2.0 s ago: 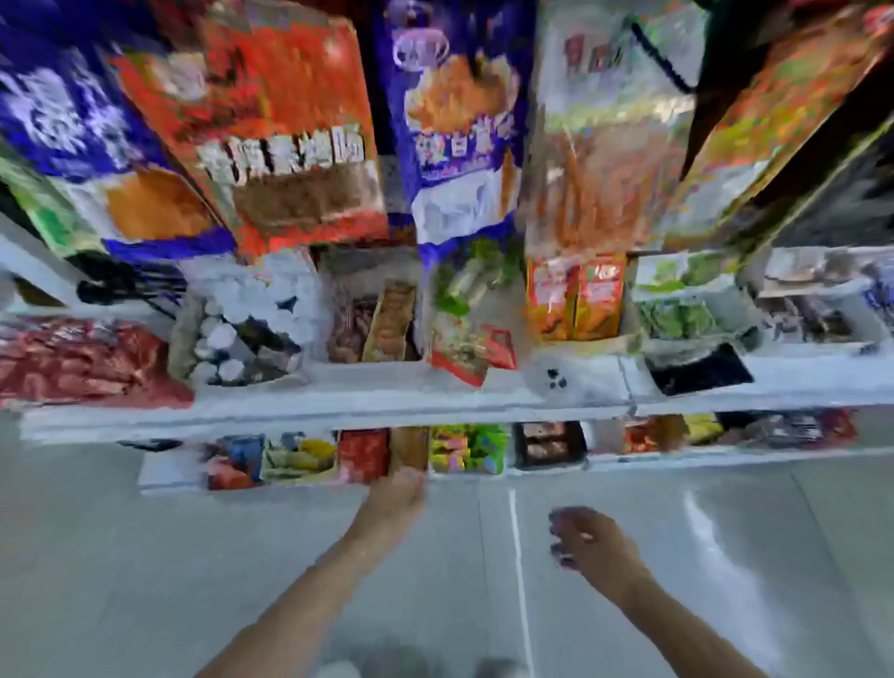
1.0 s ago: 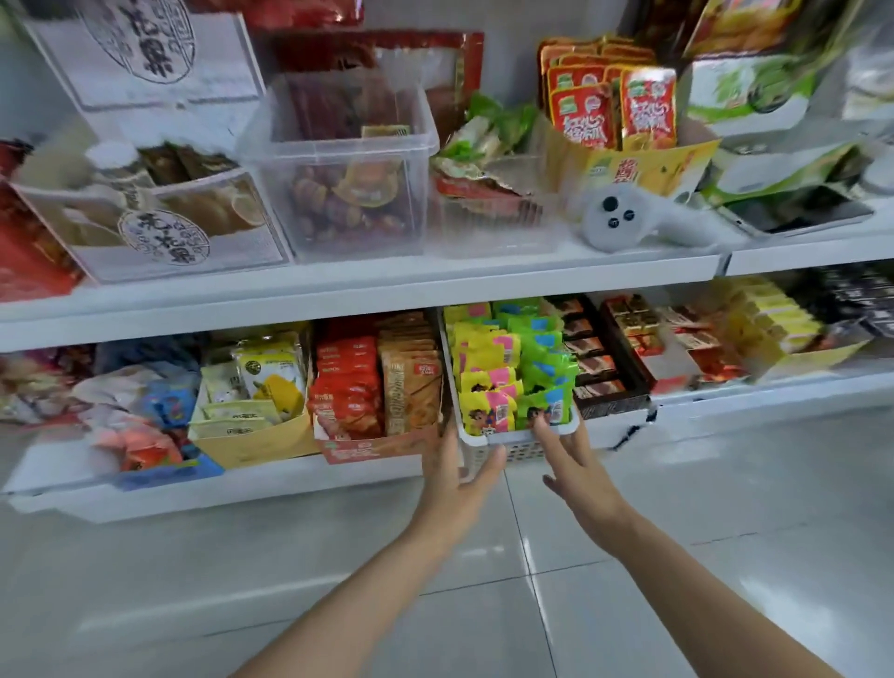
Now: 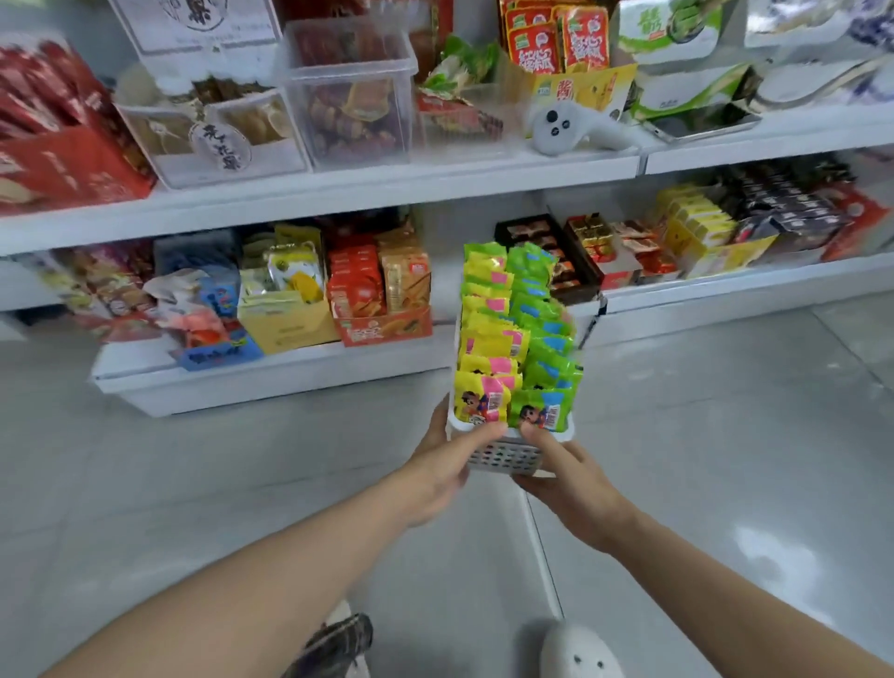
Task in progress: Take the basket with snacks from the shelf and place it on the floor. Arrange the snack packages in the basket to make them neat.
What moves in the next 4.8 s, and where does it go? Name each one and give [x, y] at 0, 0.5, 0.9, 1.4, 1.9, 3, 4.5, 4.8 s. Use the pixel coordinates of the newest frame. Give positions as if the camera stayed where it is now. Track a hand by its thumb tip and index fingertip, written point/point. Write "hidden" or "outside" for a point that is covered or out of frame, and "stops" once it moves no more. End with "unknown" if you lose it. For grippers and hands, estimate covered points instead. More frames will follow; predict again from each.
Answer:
white plastic basket of snack packets: [513, 363] [469, 448] [457, 455] stops
green sausage snack packet: hidden hidden hidden hidden hidden [474, 507] [482, 441] [488, 436]
left hand: [508, 431]/[488, 397] [475, 532]/[459, 507] [441, 550]/[430, 494] [394, 547]/[406, 503] [384, 563]/[387, 528] [424, 527]/[421, 500] [444, 514]/[431, 468] [435, 532]/[434, 451]
right hand: [518, 429]/[509, 423] [480, 520]/[477, 505] [468, 543]/[477, 499] [528, 545]/[520, 507] [514, 572]/[504, 553] [485, 517]/[485, 518] [517, 390]/[516, 338] [531, 374]/[541, 329]

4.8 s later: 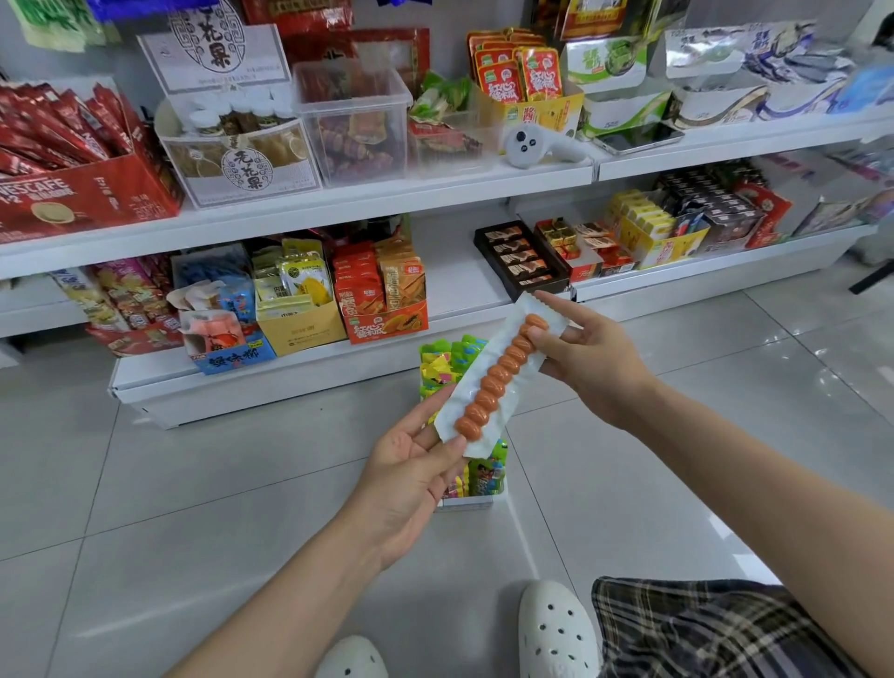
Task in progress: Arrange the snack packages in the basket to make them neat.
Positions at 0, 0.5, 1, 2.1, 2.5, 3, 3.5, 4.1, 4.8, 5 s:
green sausage snack packet: [500, 377] [464, 399] [508, 449] [485, 472] hidden hidden hidden hidden hidden hidden
green sausage snack packet: hidden hidden hidden hidden [485, 452] [508, 397] [518, 409] [515, 393] [501, 421] [499, 422]
left hand: [468, 449]/[460, 392] [412, 428]/[416, 412] [436, 466]/[446, 463] [471, 447]/[471, 445] [469, 434]/[467, 433] [484, 438]/[482, 418] [484, 456]/[471, 456] [507, 453]/[483, 417] [478, 477]/[467, 441] [471, 475]/[460, 444]
right hand: [529, 327]/[532, 297] [502, 409]/[491, 351] [529, 441]/[517, 436] [497, 471]/[497, 460] [489, 458]/[503, 445] [526, 367]/[521, 367] [534, 371]/[531, 356] [540, 348]/[519, 347] [519, 353]/[517, 358] [523, 363]/[515, 370]

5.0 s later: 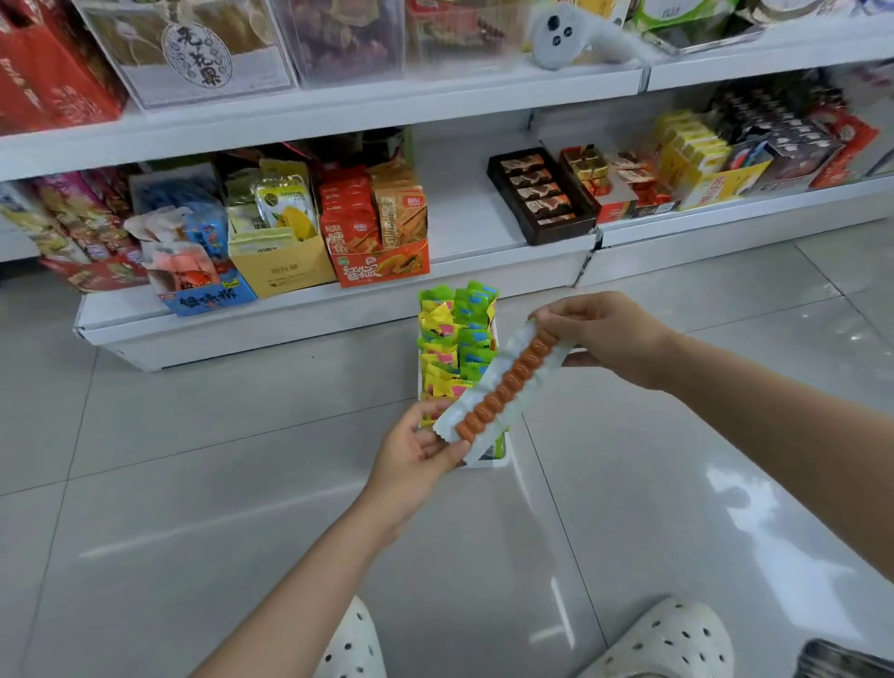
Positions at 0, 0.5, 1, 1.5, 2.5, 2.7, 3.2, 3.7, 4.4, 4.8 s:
green sausage snack packet: [504, 387] [504, 376] [498, 395] [500, 401] [559, 359] [557, 389] [512, 416] [484, 410] hidden hidden
left hand: [468, 445]/[458, 409] [464, 394]/[478, 394] [437, 387]/[455, 400] [438, 381]/[454, 401] [452, 419]/[466, 403] [467, 470]/[479, 436] [454, 472]/[486, 437] [460, 446]/[476, 432] [479, 422]/[472, 423] [475, 427]/[469, 431]
right hand: [537, 319]/[528, 326] [543, 309]/[537, 330] [556, 337]/[548, 357] [583, 356]/[569, 372] [560, 359]/[567, 365] [577, 371]/[590, 375] [540, 409]/[541, 412] [487, 419]/[500, 411] [506, 413]/[501, 411] [497, 418]/[501, 415]

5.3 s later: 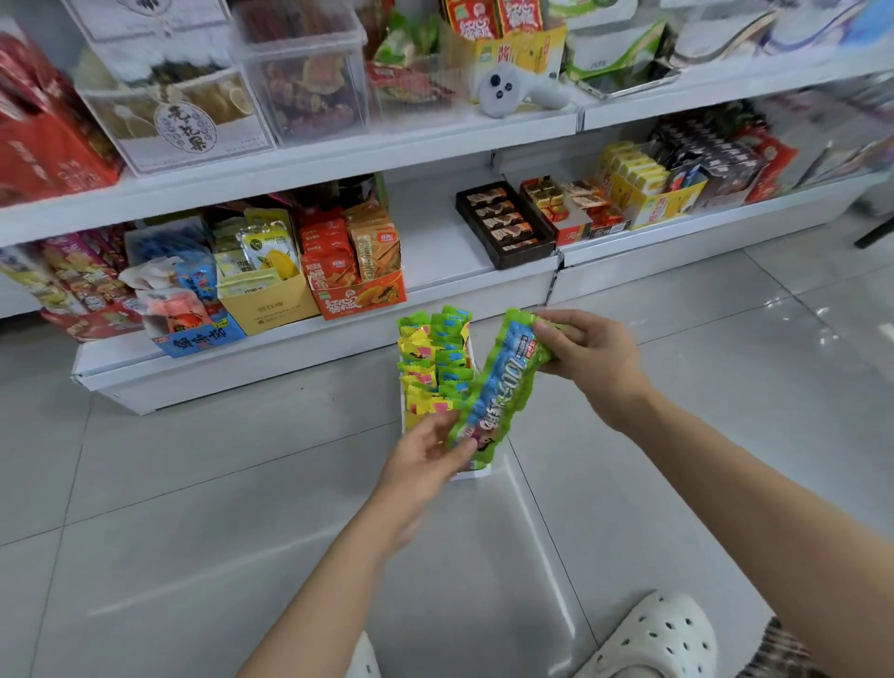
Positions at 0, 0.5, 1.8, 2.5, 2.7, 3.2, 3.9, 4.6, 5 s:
green sausage snack packet: [500, 387] [507, 401] [504, 394] [517, 373] [512, 381] [466, 432] [464, 437] hidden hidden
left hand: [472, 443]/[469, 419] [448, 430]/[493, 435] [464, 439]/[452, 413] [450, 461]/[463, 416] [448, 469]/[468, 440] [434, 489]/[463, 455] [446, 469]/[470, 444] [461, 428]/[456, 431] [470, 426]/[476, 430]
right hand: [532, 325]/[531, 322] [557, 321]/[557, 325] [571, 305]/[531, 348] [551, 357]/[546, 366] [547, 366]/[538, 371] [481, 425]/[485, 426] [472, 432]/[463, 434] [476, 431]/[481, 426] [483, 410]/[478, 406]

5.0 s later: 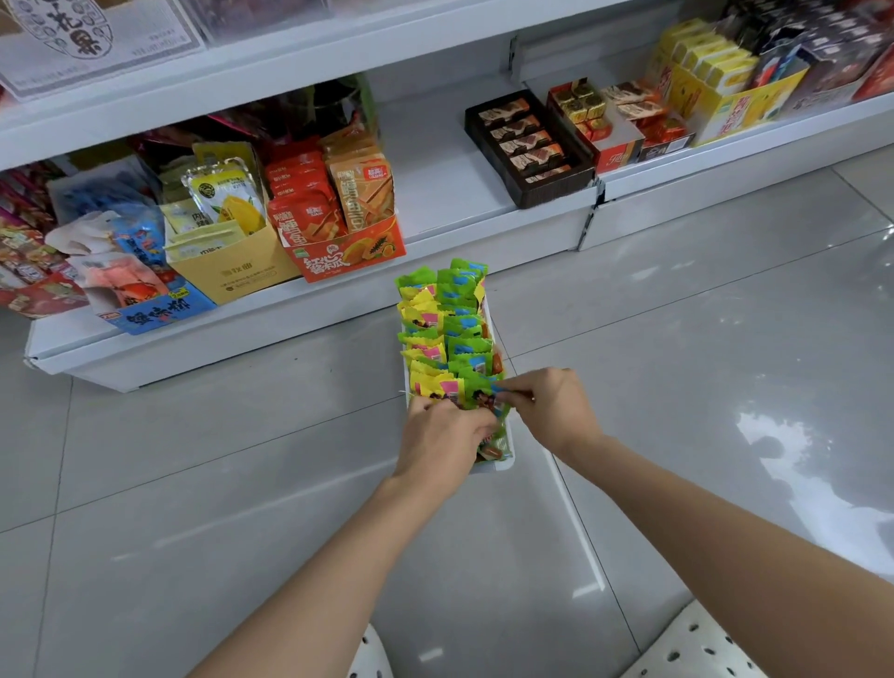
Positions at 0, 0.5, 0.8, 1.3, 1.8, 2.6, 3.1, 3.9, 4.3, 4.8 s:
green sausage snack packet: [485, 397] [488, 404] [525, 355] [538, 405] [544, 385] [568, 382] [539, 418] [601, 372] [509, 394] [482, 411]
left hand: [487, 415]/[494, 417] [491, 455]/[479, 434] [436, 387]/[447, 389] [532, 543]/[563, 497] [471, 447]/[476, 455] [517, 493]/[507, 439] [433, 476]/[476, 452] [486, 442]/[489, 398] [470, 478]/[490, 427] [460, 475]/[481, 430]
right hand: [502, 393]/[497, 387] [510, 400]/[506, 397] [567, 310]/[571, 317] [583, 300]/[589, 300] [645, 278]/[586, 301] [663, 270]/[616, 289] [636, 319]/[610, 330] [615, 361]/[612, 366] [543, 384]/[519, 375] [494, 407]/[500, 393]

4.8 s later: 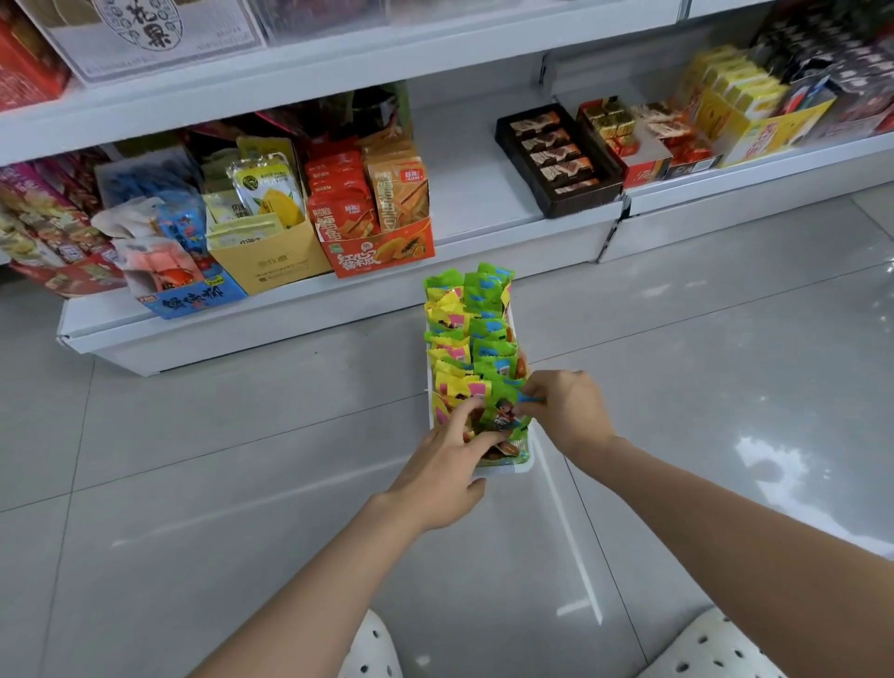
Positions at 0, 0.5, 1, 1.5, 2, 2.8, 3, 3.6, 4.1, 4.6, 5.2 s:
green sausage snack packet: hidden hidden [509, 394] [523, 389] [594, 390] [620, 414] [632, 410] [617, 411] [645, 410] [612, 380] [509, 406]
left hand: [481, 473]/[503, 431] [498, 463]/[507, 435] [498, 467]/[507, 433] [499, 467]/[512, 429] [560, 439]/[568, 421] [628, 528]/[632, 480] [610, 501]/[599, 468] [574, 482]/[568, 457] [505, 484]/[533, 437] [512, 450]/[514, 423] [482, 458]/[509, 421]
right hand: [517, 409]/[523, 396] [530, 390]/[522, 382] [509, 391]/[518, 381] [554, 367]/[560, 373] [665, 291]/[668, 308] [696, 301]/[688, 315] [736, 288]/[643, 314] [696, 315]/[650, 336] [677, 377]/[677, 392] [634, 352]/[632, 364] [510, 398]/[503, 387]

